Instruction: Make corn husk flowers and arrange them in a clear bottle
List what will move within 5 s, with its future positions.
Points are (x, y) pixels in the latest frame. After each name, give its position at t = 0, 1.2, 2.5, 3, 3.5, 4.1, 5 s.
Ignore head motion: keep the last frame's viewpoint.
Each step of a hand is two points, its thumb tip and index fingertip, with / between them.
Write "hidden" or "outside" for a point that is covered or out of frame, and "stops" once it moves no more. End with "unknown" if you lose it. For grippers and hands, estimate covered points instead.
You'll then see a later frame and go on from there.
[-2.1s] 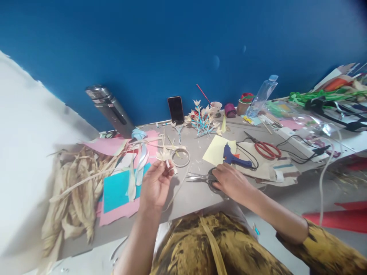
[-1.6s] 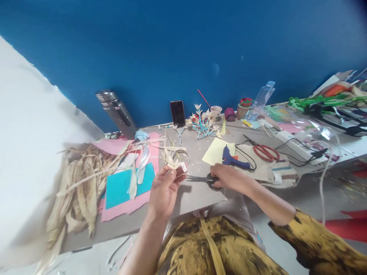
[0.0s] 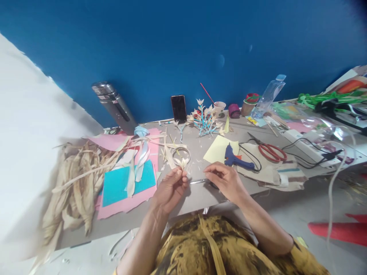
corn husk flower: (183, 163) (190, 177) hidden (181, 144) (178, 140) (180, 142) (181, 143)
small piece of white tape: hidden (194, 174) hidden (184, 147) (184, 144) (182, 148) hidden
left hand: (183, 171)/(181, 171) (189, 176)/(188, 174) (183, 176)/(186, 174) (183, 146)/(182, 151) (177, 143)/(178, 149) (181, 148)/(183, 150) (184, 149)/(184, 151)
right hand: (206, 173)/(205, 175) (196, 177)/(197, 173) (189, 173)/(192, 177) (184, 147)/(185, 146) (184, 144)/(186, 146) (183, 147)/(183, 147) (182, 146)/(184, 149)

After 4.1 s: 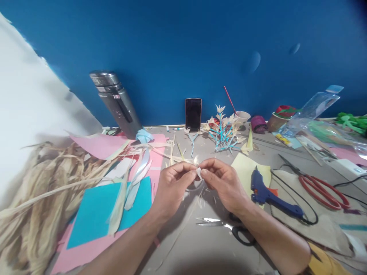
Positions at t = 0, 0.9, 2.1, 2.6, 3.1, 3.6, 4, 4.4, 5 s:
corn husk flower: (196, 163) (197, 164) (197, 166) (197, 168) (197, 167) (196, 167) (196, 169) (197, 167) (197, 175)
left hand: (198, 172)/(200, 176) (201, 174)/(200, 177) (199, 174)/(199, 178) (197, 178)/(197, 181) (201, 176)/(200, 179) (199, 176)/(199, 181) (196, 180)/(196, 183) (193, 174)/(193, 179) (196, 178)/(197, 186)
right hand: (200, 171)/(199, 170) (200, 169)/(201, 173) (201, 172)/(201, 174) (200, 174)/(200, 176) (202, 174)/(202, 176) (203, 174)/(202, 178) (201, 175)/(199, 178) (205, 169)/(203, 170) (205, 177)/(201, 183)

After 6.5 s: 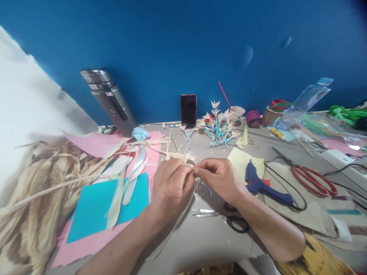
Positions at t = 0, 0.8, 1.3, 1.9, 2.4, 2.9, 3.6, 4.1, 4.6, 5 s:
left hand: (191, 171)/(191, 180) (188, 171)/(192, 177) (189, 169)/(194, 174) (191, 171)/(196, 174) (191, 171)/(195, 180) (191, 172)/(196, 180) (190, 176)/(194, 183) (190, 173)/(192, 180) stops
right hand: (196, 171)/(193, 177) (199, 171)/(196, 177) (197, 172)/(195, 176) (199, 170)/(198, 180) (200, 172)/(199, 180) (202, 171)/(203, 181) (203, 174)/(204, 181) (200, 175)/(199, 181) (198, 171)/(196, 174) (198, 170)/(196, 175)

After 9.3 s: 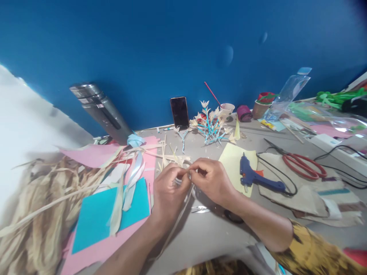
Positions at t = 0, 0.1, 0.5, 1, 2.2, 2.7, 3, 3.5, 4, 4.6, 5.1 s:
corn husk flower: (188, 170) (188, 169) (187, 165) (188, 170) (188, 165) (189, 167) (188, 165) (181, 156) (183, 156) (187, 156) (181, 162)
left hand: (185, 174)/(187, 182) (184, 174)/(187, 181) (184, 172)/(187, 175) (186, 173)/(187, 182) (184, 172)/(187, 175) (186, 173)/(188, 177) (189, 172)/(190, 175) (179, 163)/(179, 167) (184, 167)/(187, 166) (188, 169)/(189, 168) (168, 166)/(166, 181)
right hand: (193, 173)/(189, 178) (193, 173)/(189, 177) (192, 170)/(188, 174) (194, 173)/(188, 178) (194, 171)/(188, 174) (195, 172)/(190, 174) (195, 171)/(191, 173) (203, 155)/(201, 171) (195, 156)/(189, 169) (194, 166)/(193, 174) (194, 166)/(196, 172)

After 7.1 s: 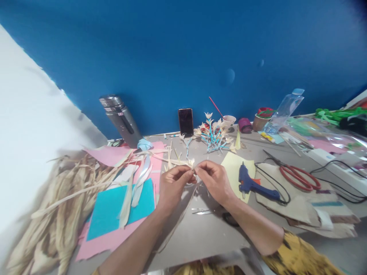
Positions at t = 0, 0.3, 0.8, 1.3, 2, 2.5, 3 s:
corn husk flower: (192, 164) (192, 166) (192, 169) (190, 189) (196, 179) (197, 176) (196, 170)
left hand: (194, 172)/(192, 174) (191, 172)/(190, 177) (194, 175)/(192, 180) (197, 189)/(191, 196) (198, 181)/(197, 178) (199, 182)/(193, 181) (199, 177)/(191, 176)
right hand: (197, 169)/(197, 176) (196, 171)/(197, 177) (196, 175)/(196, 179) (192, 186)/(191, 185) (197, 178)/(202, 177) (196, 180)/(194, 181) (199, 174)/(197, 177)

